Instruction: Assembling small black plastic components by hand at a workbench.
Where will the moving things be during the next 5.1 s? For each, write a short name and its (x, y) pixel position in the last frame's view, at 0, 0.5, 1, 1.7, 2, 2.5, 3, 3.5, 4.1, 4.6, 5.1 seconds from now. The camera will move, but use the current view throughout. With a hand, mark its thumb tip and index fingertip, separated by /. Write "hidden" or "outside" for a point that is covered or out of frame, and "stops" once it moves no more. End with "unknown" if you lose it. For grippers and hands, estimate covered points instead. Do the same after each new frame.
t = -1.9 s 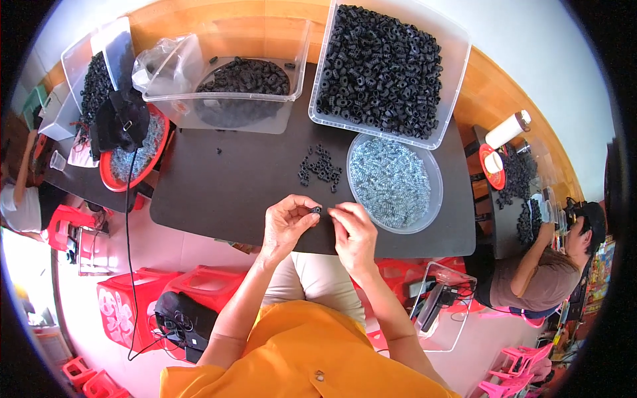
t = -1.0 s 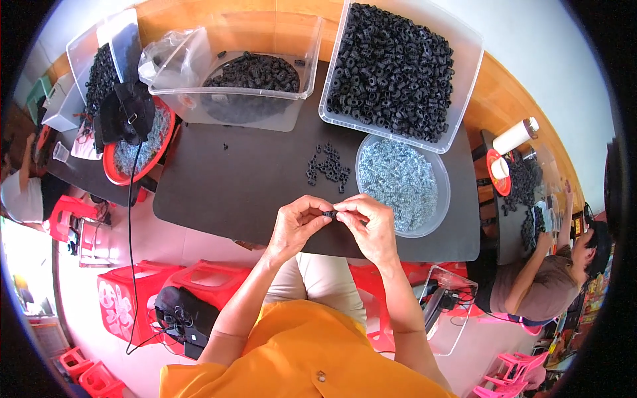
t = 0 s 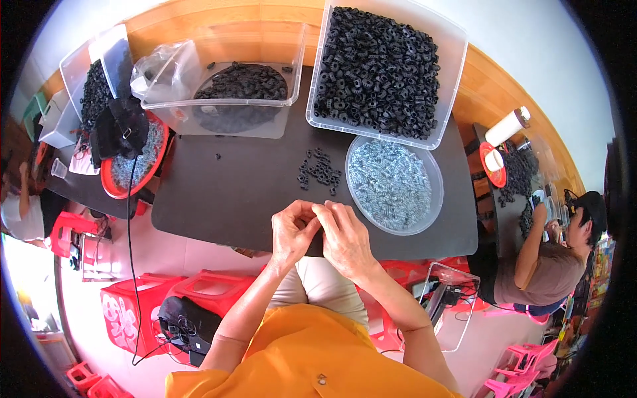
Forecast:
black plastic ring housing: hidden hidden hidden hidden hidden hidden hidden hidden (373, 130) (331, 206) (334, 214)
small metal spring: hidden hidden hidden hidden hidden hidden hidden hidden (403, 183) (351, 205) (339, 212)
left hand: (319, 216)/(318, 210) (318, 214)/(317, 207) (315, 213)/(315, 207) (247, 89)/(244, 74) (307, 181)/(301, 174) (307, 191)/(301, 187) (309, 188)/(304, 180) (369, 122)/(378, 112) (366, 135)/(370, 125) (328, 208)/(331, 200) (330, 216)/(335, 207)
right hand: (328, 226)/(319, 207) (323, 219)/(316, 202) (319, 219)/(316, 200) (332, 236)/(332, 229) (332, 237)/(331, 231) (392, 195)/(393, 190) (387, 173)/(390, 172) (396, 175)/(397, 171) (401, 187)/(401, 182) (357, 205)/(355, 199) (342, 213)/(343, 207)

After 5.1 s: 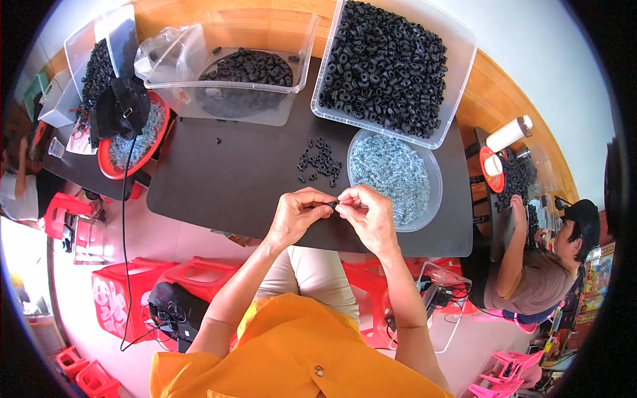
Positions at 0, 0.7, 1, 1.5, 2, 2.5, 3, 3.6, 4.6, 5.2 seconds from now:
black plastic ring housing: (332, 206) (286, 190) (289, 192) (292, 192) (322, 200) (323, 202) (324, 207) (323, 202) (298, 165) hidden
left hand: (328, 208)/(334, 198) (283, 194)/(287, 186) (283, 195)/(287, 187) (291, 196)/(294, 188) (318, 203)/(322, 197) (318, 205)/(322, 198) (319, 211)/(321, 206) (317, 203)/(318, 199) (294, 169)/(293, 161) (282, 78)/(282, 61)
right hand: (341, 205)/(343, 199) (323, 203)/(321, 190) (307, 182)/(306, 172) (324, 187)/(320, 177) (336, 199)/(334, 193) (335, 200)/(332, 194) (332, 204)/(334, 202) (325, 211)/(326, 195) (322, 209)/(334, 183) (322, 224)/(323, 215)

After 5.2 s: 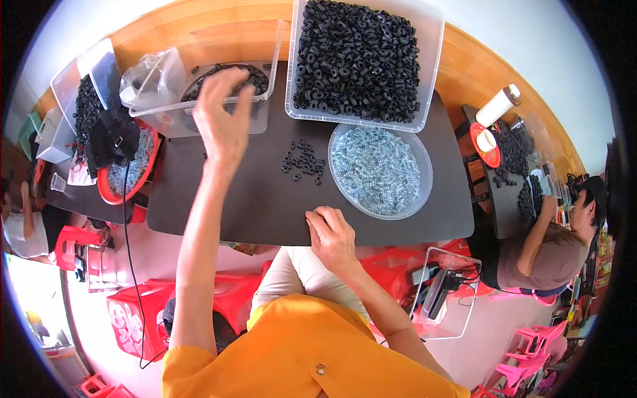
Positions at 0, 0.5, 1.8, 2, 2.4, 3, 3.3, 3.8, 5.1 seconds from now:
black plastic ring housing: hidden hidden (345, 165) (346, 169) (351, 180) (313, 224) (290, 205) (297, 203) (307, 211)
small metal spring: hidden hidden (378, 166) (380, 166) (358, 181) hidden hidden hidden hidden
left hand: (247, 89)/(244, 73) (341, 125)/(343, 118) (343, 165)/(346, 157) (345, 173)/(348, 162) (347, 185)/(350, 176) (312, 227)/(313, 217) (290, 211)/(289, 201) (294, 208)/(294, 199) (305, 216)/(305, 209)
right hand: (312, 223)/(311, 214) (375, 186)/(377, 177) (380, 166)/(380, 166) (381, 170)/(381, 166) (364, 181)/(362, 176) (321, 227)/(321, 221) (315, 193)/(321, 183) (314, 195)/(314, 189) (315, 209)/(314, 208)

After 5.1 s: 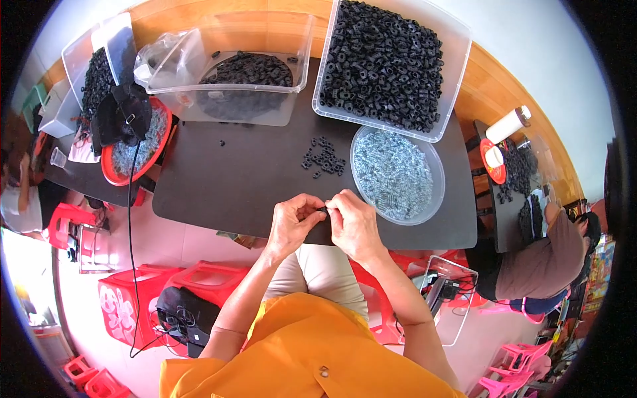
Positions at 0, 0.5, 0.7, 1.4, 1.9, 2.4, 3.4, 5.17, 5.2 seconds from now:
black plastic ring housing: hidden hidden hidden hidden hidden hidden (358, 152) (306, 206) (305, 206)
left hand: (321, 214)/(322, 206) (323, 208)/(322, 201) (322, 206)/(322, 199) (284, 143)/(279, 135) (269, 65)/(263, 51) (352, 113)/(355, 108) (358, 157)/(361, 150) (305, 211)/(305, 202) (304, 211)/(304, 202)
right hand: (334, 208)/(333, 207) (332, 216)/(324, 195) (330, 215)/(321, 195) (334, 218)/(340, 198) (335, 224)/(337, 218) (381, 183)/(385, 174) (390, 174)/(388, 169) (319, 177)/(320, 173) (317, 179)/(318, 174)

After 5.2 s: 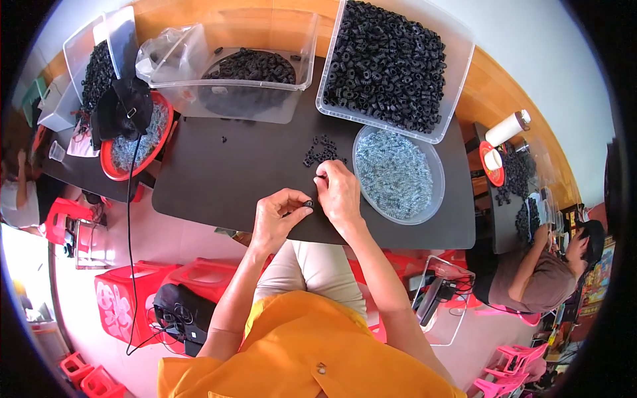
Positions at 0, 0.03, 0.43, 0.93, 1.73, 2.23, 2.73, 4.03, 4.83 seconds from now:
black plastic ring housing: (309, 204) (308, 204) (323, 207) (328, 210) (327, 212) (325, 211) (326, 208) (307, 167) (283, 169)
small black plastic insert: (320, 177) (320, 177) (333, 202) (332, 208) hidden hidden hidden hidden hidden
left hand: (307, 209)/(308, 200) (306, 209)/(307, 200) (320, 212)/(322, 203) (324, 215)/(326, 204) (323, 217)/(326, 209) (323, 216)/(325, 208) (324, 211)/(323, 203) (307, 169)/(306, 165) (282, 171)/(281, 166)
right hand: (321, 175)/(323, 171) (319, 177)/(321, 172) (337, 203)/(334, 194) (338, 209)/(334, 201) (340, 210)/(334, 205) (336, 210)/(336, 207) (335, 209)/(334, 205) (308, 237)/(313, 211) (309, 243)/(301, 233)

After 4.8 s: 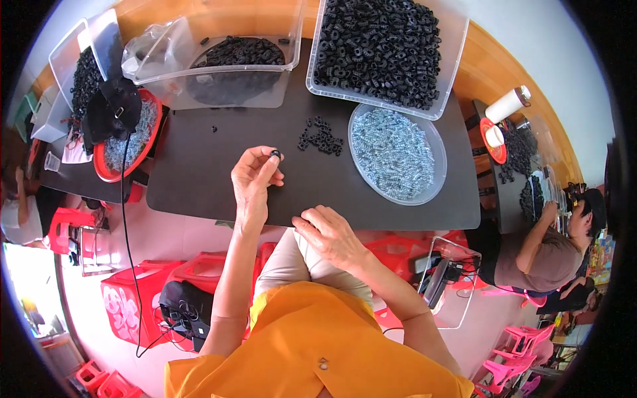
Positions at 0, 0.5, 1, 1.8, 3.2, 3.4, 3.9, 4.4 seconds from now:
black plastic ring housing: (276, 154) (336, 185) (337, 188) (337, 191) (332, 182) (275, 106) hidden hidden
left hand: (275, 157)/(274, 152) (332, 187)/(334, 180) (332, 190)/(334, 183) (333, 195)/(336, 187) (326, 182)/(326, 175) (268, 113)/(263, 99) (345, 53)/(347, 40) (396, 101)/(402, 98)
right hand: (308, 230)/(299, 220) (352, 192)/(348, 182) (345, 186)/(344, 181) (346, 188)/(349, 184) (335, 200)/(345, 174) (341, 211)/(351, 192) (337, 214)/(339, 204) (337, 215)/(339, 204)

